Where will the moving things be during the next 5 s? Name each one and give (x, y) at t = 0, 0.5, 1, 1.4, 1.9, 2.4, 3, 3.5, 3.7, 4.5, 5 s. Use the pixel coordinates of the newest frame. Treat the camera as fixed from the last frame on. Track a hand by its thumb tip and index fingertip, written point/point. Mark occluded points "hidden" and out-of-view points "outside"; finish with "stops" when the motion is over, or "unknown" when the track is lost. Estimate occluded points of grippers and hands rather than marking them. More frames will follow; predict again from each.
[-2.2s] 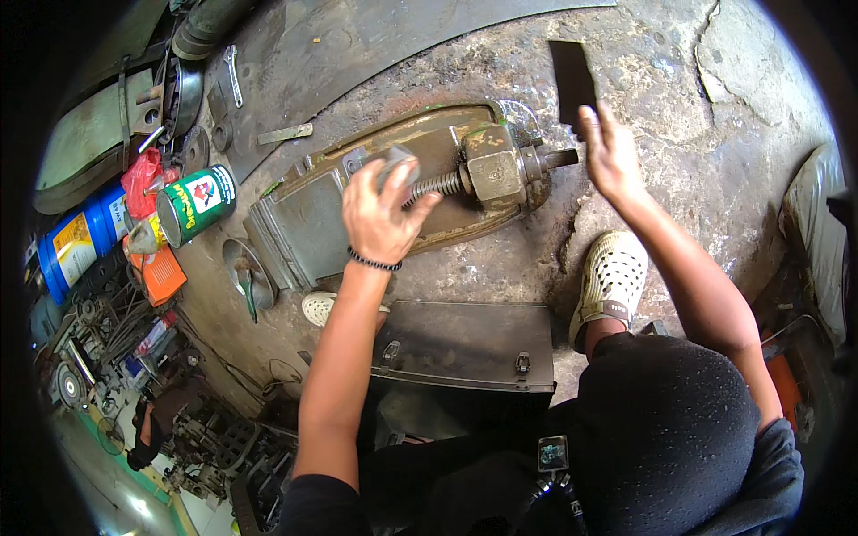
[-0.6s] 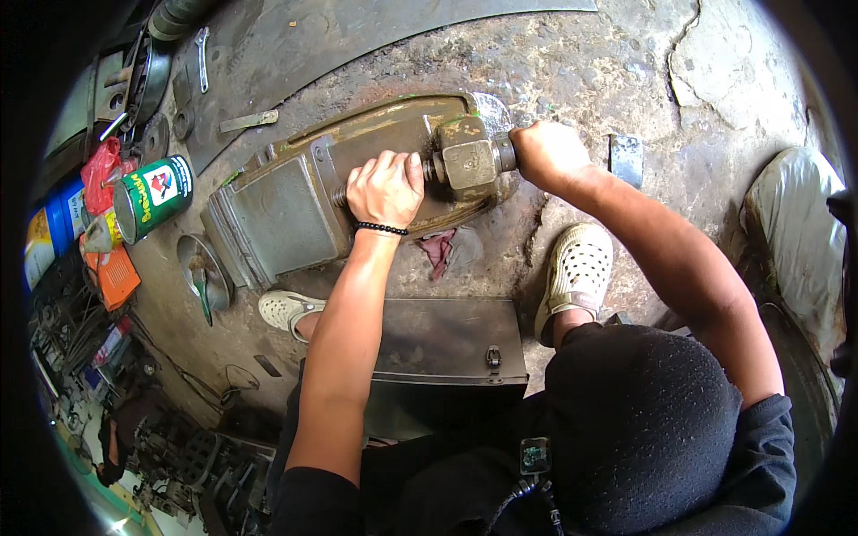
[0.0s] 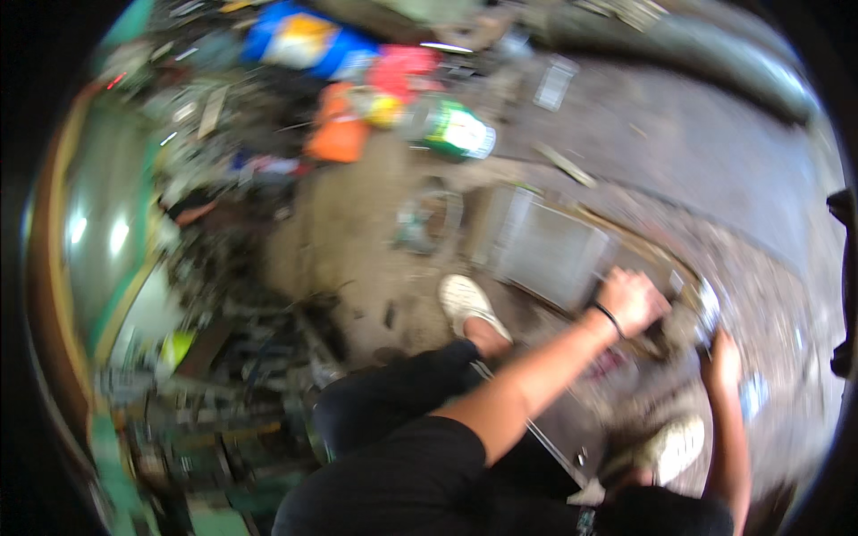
dark rectangular sandpaper piece: (753, 395) (751, 379) (751, 378) (751, 386) (753, 386) (749, 389) (700, 368) (707, 377) (716, 389) (732, 358) (740, 362)
threaded vise screw: (662, 316) (650, 300) stops
left hand: (663, 308)/(646, 304) (655, 303)/(640, 285) (657, 306)/(642, 288) (652, 306)/(638, 286) (651, 306)/(636, 288) (649, 310)/(645, 293) (668, 367)/(669, 368) (670, 380)/(669, 372) (678, 427)/(689, 414) (667, 328)/(665, 309) (653, 282)/(653, 257)
right hand: (704, 353)/(717, 336) (743, 378)/(764, 387) (740, 383)/(754, 395) (736, 394)/(765, 393) (739, 398)/(769, 385) (758, 383)/(773, 376) (707, 369)/(709, 361) (706, 368)/(736, 345) (717, 373)/(726, 347) (722, 365)/(725, 349) (723, 375)/(727, 363)

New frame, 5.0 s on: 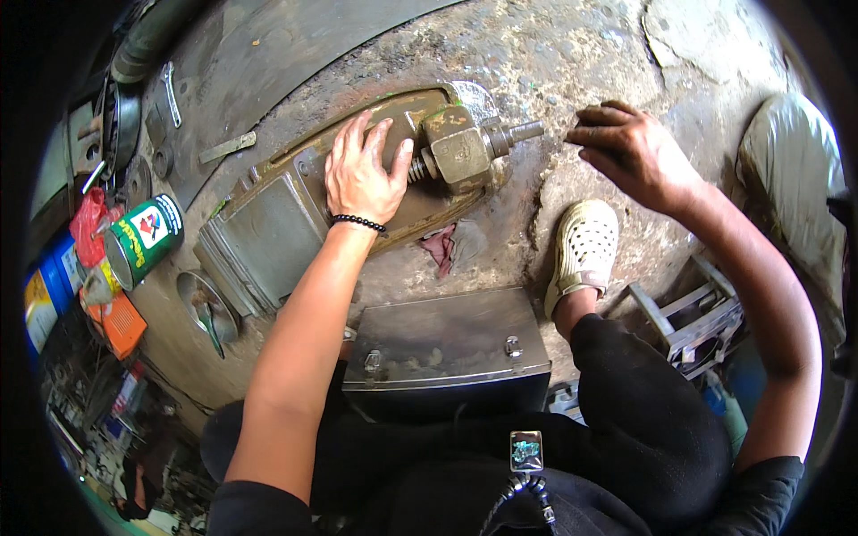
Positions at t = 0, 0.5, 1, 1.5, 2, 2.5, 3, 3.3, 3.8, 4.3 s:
dark rectangular sandpaper piece: (590, 137) (514, 133) (522, 139) (521, 135) (523, 135) (521, 137) (520, 136) (518, 132) (519, 134) (523, 141)
right hand: (579, 153)/(571, 135) (508, 155)/(500, 120) (508, 170)/(497, 128) stops

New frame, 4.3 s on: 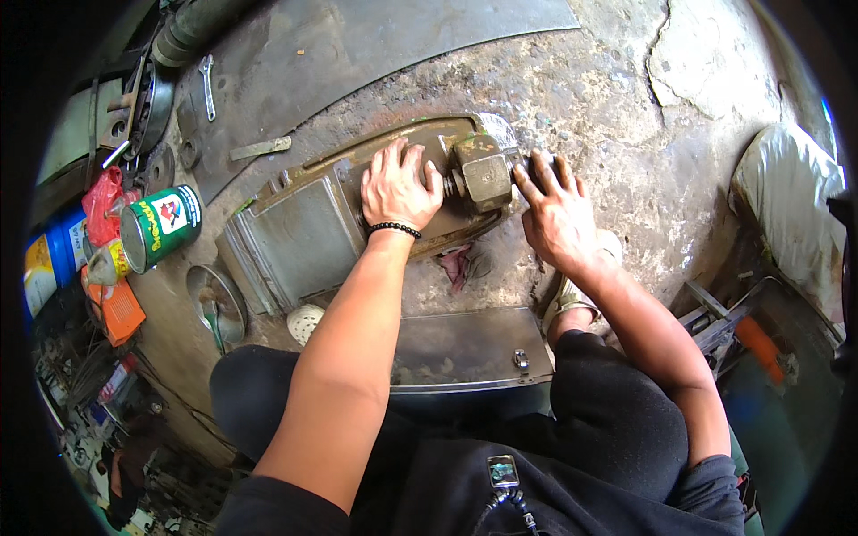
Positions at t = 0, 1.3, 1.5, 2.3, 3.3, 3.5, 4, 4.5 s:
right hand: (526, 200)/(515, 156) (535, 183)/(517, 160) stops

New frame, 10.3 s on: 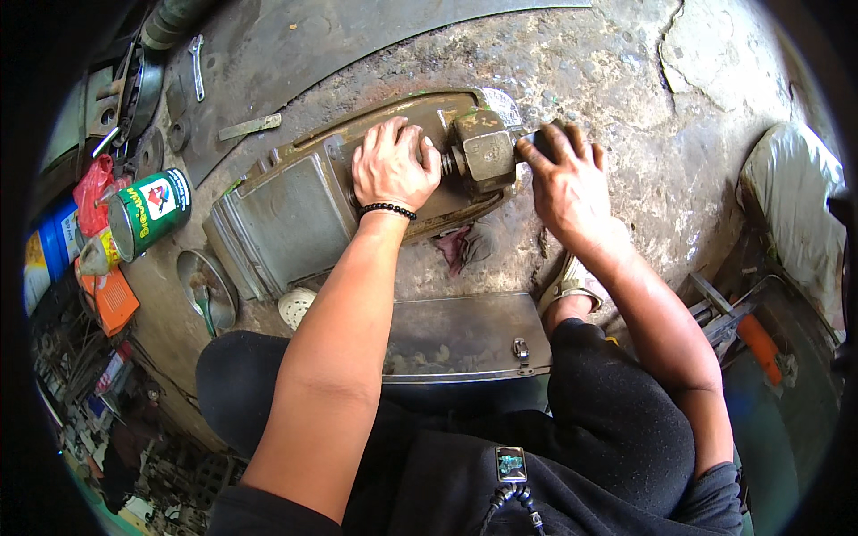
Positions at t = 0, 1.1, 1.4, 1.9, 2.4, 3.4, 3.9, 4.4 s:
right hand: (542, 167)/(524, 138) (541, 178)/(523, 144) (545, 177)/(526, 140) (531, 185)/(518, 137) (540, 201)/(516, 159) (535, 183)/(515, 135) (546, 187)/(516, 142) (541, 186)/(520, 139)

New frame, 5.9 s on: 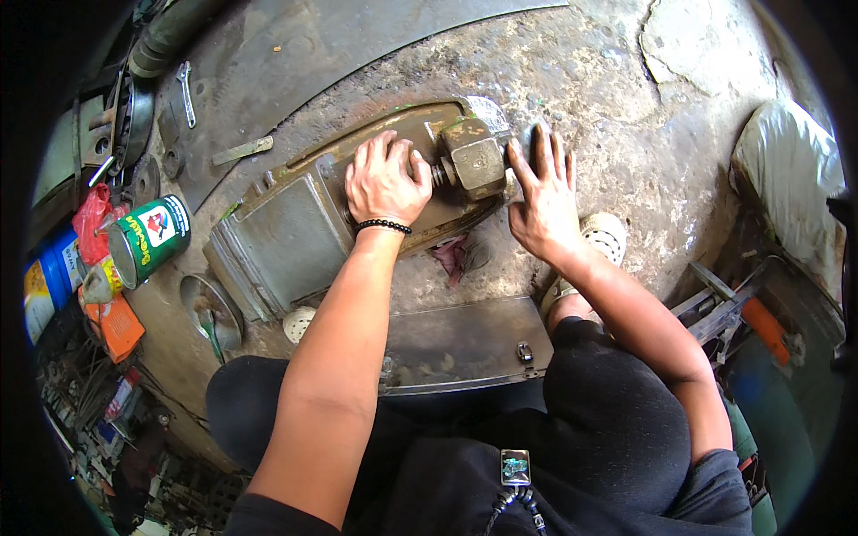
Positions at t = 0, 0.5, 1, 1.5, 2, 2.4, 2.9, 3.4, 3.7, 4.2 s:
dark rectangular sandpaper piece: (528, 151) (530, 153) (529, 149) (523, 144) (556, 119) (589, 139) (602, 130) (612, 142) stops
grey and maroon rag: (460, 255) (460, 255) (460, 255) (460, 255) (460, 255) (460, 255) (465, 240) (507, 134) (504, 134) (482, 219)
right hand: (518, 203)/(511, 146) (495, 192)/(510, 144) (486, 187)/(508, 139) (499, 188)/(502, 134) (571, 138)/(554, 105) (601, 148)/(594, 116) (615, 143)/(608, 113) (623, 154)/(617, 126) stops

